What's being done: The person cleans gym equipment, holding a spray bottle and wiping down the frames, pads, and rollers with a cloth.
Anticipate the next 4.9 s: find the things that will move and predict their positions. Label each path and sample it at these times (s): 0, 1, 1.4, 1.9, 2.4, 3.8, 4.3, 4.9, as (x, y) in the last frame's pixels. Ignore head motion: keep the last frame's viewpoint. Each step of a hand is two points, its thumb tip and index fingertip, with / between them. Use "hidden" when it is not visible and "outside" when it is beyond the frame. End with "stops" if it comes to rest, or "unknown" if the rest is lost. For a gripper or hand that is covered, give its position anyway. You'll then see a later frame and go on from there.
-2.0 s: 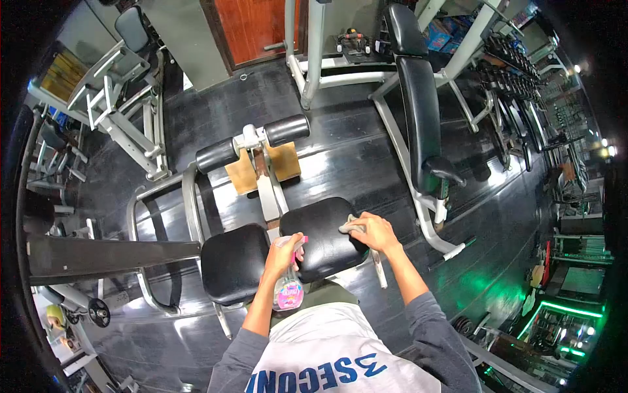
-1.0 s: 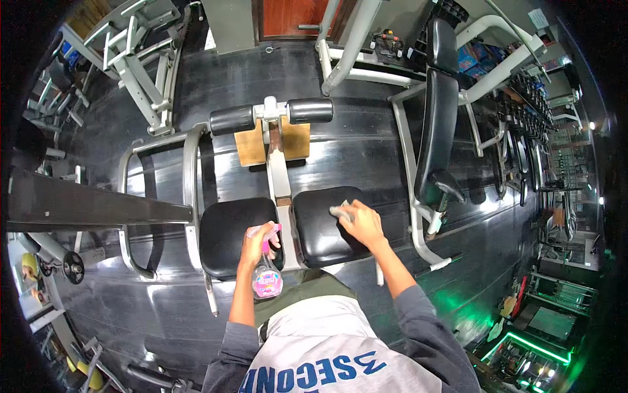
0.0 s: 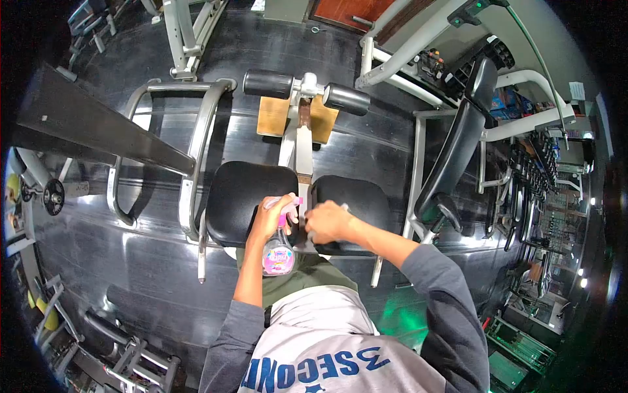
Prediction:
clear spray bottle with pink nozzle: (279, 250) (287, 255) (298, 262) (313, 262) (318, 262) (286, 262) (256, 257) (264, 262)
gray cleaning cloth: (312, 234) (358, 232) (344, 237) (379, 242) (399, 238) (360, 259) (335, 257) (337, 235)
left hand: (292, 194)/(299, 207) (308, 205)/(307, 219) (326, 218)/(322, 229) (347, 223)/(340, 236) (354, 226)/(344, 240) (333, 230)/(324, 244) (301, 218)/(293, 234) (292, 215)/(288, 232)
right hand: (317, 238)/(314, 231) (359, 247)/(355, 232) (344, 251)/(343, 234) (374, 252)/(380, 237) (396, 242)/(398, 232) (358, 259)/(377, 259) (331, 255)/(350, 252) (323, 245)/(342, 230)

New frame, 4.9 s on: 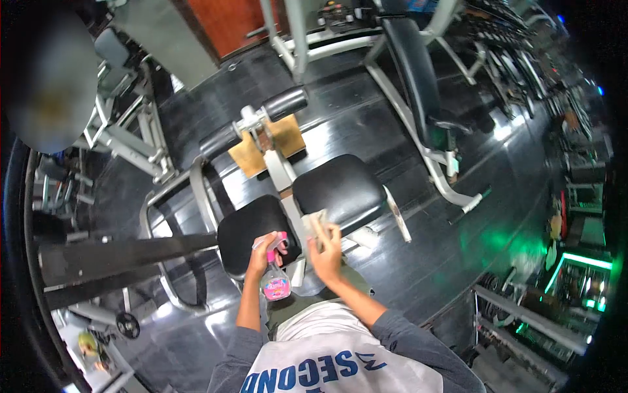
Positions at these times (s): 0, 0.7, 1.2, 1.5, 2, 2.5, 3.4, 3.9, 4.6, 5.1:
clear spray bottle with pink nozzle: (275, 279) (297, 279) (251, 298) (242, 302) (243, 303) (240, 301) (258, 297) (309, 286) (374, 255) (386, 252)
gray cleaning cloth: (315, 224) (354, 257) (303, 266) (329, 254) (285, 272) (266, 285) (327, 252) (364, 235) (400, 243) (421, 231)
left hand: (272, 232)/(282, 245) (307, 276)/(297, 275) (267, 274)/(268, 271) (258, 276)/(265, 273) (242, 275)/(251, 278) (247, 274)/(255, 274) (260, 272)/(263, 275) (313, 265)/(314, 268) (385, 237)/(378, 243) (397, 225)/(393, 232)
right hand: (311, 239)/(315, 218) (351, 262)/(357, 249) (298, 266)/(307, 257) (326, 254)/(334, 249) (282, 277)/(280, 270) (267, 288)/(264, 283) (324, 252)/(330, 247) (361, 233)/(367, 228) (397, 243)/(400, 238) (420, 232)/(421, 224)

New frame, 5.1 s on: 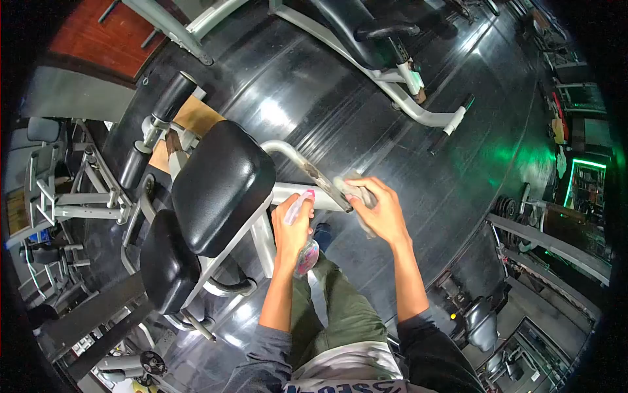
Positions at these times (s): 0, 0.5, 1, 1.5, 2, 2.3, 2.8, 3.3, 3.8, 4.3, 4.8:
clear spray bottle with pink nozzle: (305, 244) (286, 249) (270, 230) (271, 226) (273, 229) (277, 230) (279, 239) (273, 241) (273, 238) (274, 235) (270, 251)
gray cleaning cloth: (355, 194) (300, 162) (276, 140) (344, 186) (329, 174) (354, 191) (356, 202) (295, 152) (350, 192) (367, 229) (361, 238)
left hand: (310, 196)/(313, 206) (291, 206)/(296, 215) (280, 202)/(285, 212) (282, 209)/(284, 218) (282, 206)/(285, 216) (284, 207)/(287, 215) (280, 210)/(285, 215) (276, 211)/(281, 217) (279, 214)/(285, 218) (282, 217)/(282, 223) (279, 221)/(282, 226)
right hand: (353, 197)/(353, 181) (309, 178)/(299, 164) (282, 144)/(276, 132) (333, 189)/(339, 182) (325, 183)/(326, 166) (345, 209)/(346, 189) (357, 216)/(341, 206) (299, 167)/(293, 164) (342, 177)/(336, 171) (360, 205)/(349, 212) (366, 217)/(359, 213)

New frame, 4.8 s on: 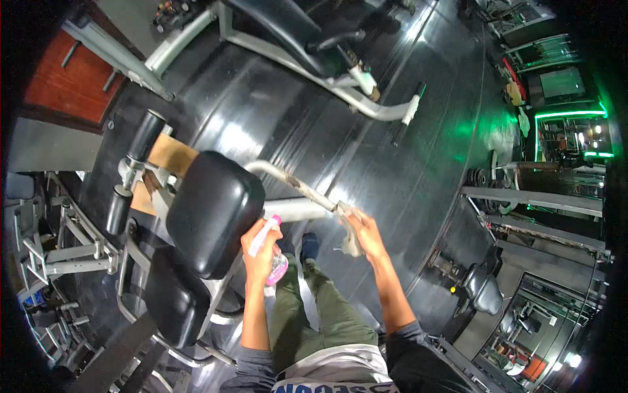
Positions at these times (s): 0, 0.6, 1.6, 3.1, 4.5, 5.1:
clear spray bottle with pink nozzle: (273, 259) (302, 284) (465, 181) (170, 141) (161, 196) (161, 196)
gray cleaning cloth: (348, 232) (387, 235) (492, 126) (141, 87) (149, 210) (153, 212)
left hand: (275, 231)/(279, 235) (318, 236)/(322, 241) (466, 130)/(459, 134) (134, 179)/(147, 170) (164, 212)/(165, 203) (154, 202)/(157, 197)
right hand: (348, 213)/(342, 211) (392, 232)/(381, 213) (497, 118)/(482, 109) (133, 86)/(133, 96) (150, 210)/(150, 215) (161, 209)/(155, 219)

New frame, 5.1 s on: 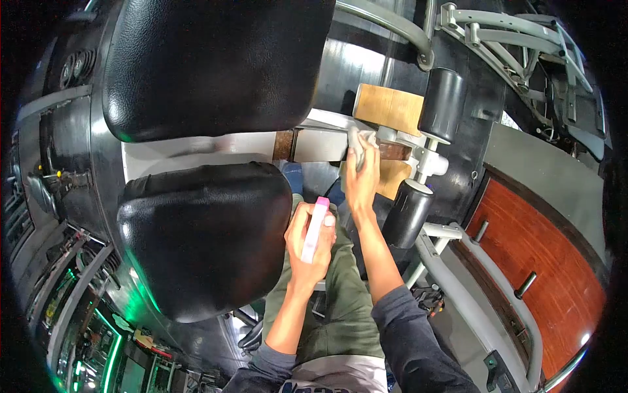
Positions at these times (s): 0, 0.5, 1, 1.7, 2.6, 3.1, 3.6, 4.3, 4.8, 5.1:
clear spray bottle with pink nozzle: (315, 232) (317, 240) (317, 232) (317, 246) (312, 260) (315, 244) (322, 224) (332, 192) (330, 173) (328, 171)
gray cleaning cloth: (359, 145) (346, 129) (357, 137) (314, 156) (308, 188) (330, 186) (337, 146) (376, 137) (354, 127) (365, 132)
left hand: (331, 215)/(327, 220) (336, 230)/(330, 234) (338, 223)/(332, 226) (340, 239)/(333, 237) (337, 258)/(328, 253) (337, 238)/(330, 238) (340, 211)/(333, 215) (352, 179)/(343, 186) (348, 157)/(339, 164) (345, 158)/(340, 163)
right hand: (345, 154)/(353, 135) (342, 129)/(344, 121) (341, 128)/(342, 124) (309, 185)/(306, 155) (319, 165)/(300, 163) (347, 161)/(333, 162) (330, 164)/(338, 131) (373, 139)/(373, 132) (350, 127)/(353, 128) (368, 135)/(364, 131)

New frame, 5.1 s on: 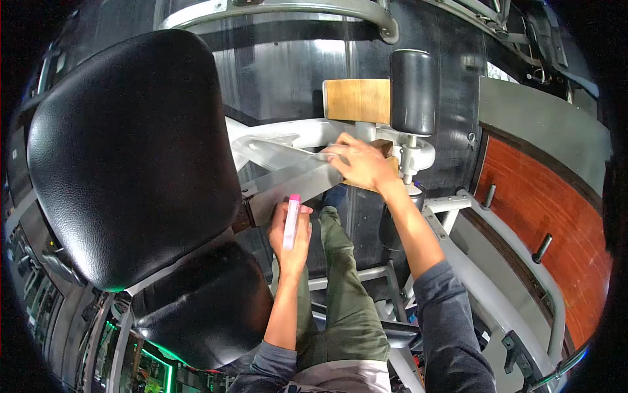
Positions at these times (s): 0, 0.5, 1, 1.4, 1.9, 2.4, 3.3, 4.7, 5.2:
clear spray bottle with pink nozzle: (292, 224) (301, 236) (314, 250) (324, 238) (344, 211) (354, 205) (355, 202) (355, 229) (386, 243)
gray cleaning cloth: (328, 157) (328, 171) (313, 204) (330, 188) (375, 150) (375, 156) (375, 167) (382, 222) (429, 248)
left hand: (305, 207)/(304, 210) (300, 208)/(301, 209) (318, 219)/(314, 218) (332, 206)/(330, 206) (357, 184)/(354, 175) (363, 182)/(358, 183) (363, 175)/(358, 181) (379, 194)/(375, 194) (409, 224)/(395, 231)
right hand: (331, 161)/(328, 153) (326, 189)/(324, 169) (326, 192)/(317, 184) (346, 180)/(344, 176) (374, 159)/(379, 145) (354, 145)/(353, 144) (374, 165)/(381, 159) (392, 216)/(386, 204) (438, 244)/(439, 235)

